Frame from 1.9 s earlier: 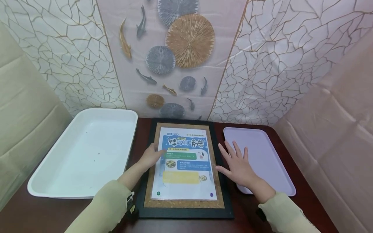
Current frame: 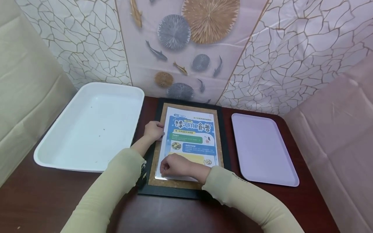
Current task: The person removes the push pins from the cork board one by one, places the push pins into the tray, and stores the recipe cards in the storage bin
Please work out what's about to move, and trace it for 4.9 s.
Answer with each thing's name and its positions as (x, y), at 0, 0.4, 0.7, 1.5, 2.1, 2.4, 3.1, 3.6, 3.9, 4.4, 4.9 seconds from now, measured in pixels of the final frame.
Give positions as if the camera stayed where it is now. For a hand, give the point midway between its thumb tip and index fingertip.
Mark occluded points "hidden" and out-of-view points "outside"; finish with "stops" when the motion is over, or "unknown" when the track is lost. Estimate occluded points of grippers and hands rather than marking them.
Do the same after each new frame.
green push pin: (163, 173) (163, 173) (163, 172) (203, 152) (246, 139) (254, 140) (255, 144) stops
right hand: (166, 173) (167, 172) (168, 174) (206, 152) (248, 138) (256, 140) (258, 143) (256, 136) (237, 146) (217, 178) (218, 179)

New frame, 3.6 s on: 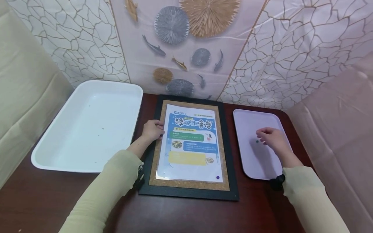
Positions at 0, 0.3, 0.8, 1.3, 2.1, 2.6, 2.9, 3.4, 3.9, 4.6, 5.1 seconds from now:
purple push pin: (217, 177) (217, 177) (217, 177) (217, 178) (217, 178) (219, 179) (231, 164) (258, 148) stops
right hand: (259, 132) (240, 143) (219, 176) (221, 177) (221, 178) (223, 179) (234, 164) (259, 147) (262, 149) (261, 137) (228, 113)

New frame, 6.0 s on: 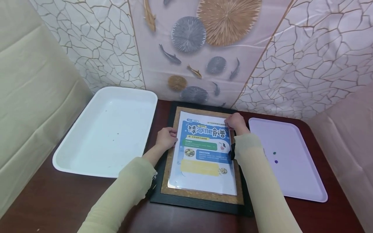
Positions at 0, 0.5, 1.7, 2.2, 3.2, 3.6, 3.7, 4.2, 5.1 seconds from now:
white push pin: (226, 122) (223, 124) (242, 140) (250, 142) (262, 150) (265, 152) (266, 153) (274, 157) hidden
laminated recipe card: (203, 151) (203, 151) (203, 150) (195, 131) (124, 114) (92, 106) (98, 112) (109, 125) hidden
left hand: (181, 133) (181, 133) (183, 134) (175, 109) unknown
right hand: (230, 123) (226, 124) (245, 140) (253, 143) (264, 149) (267, 152) (268, 153) (276, 158) unknown

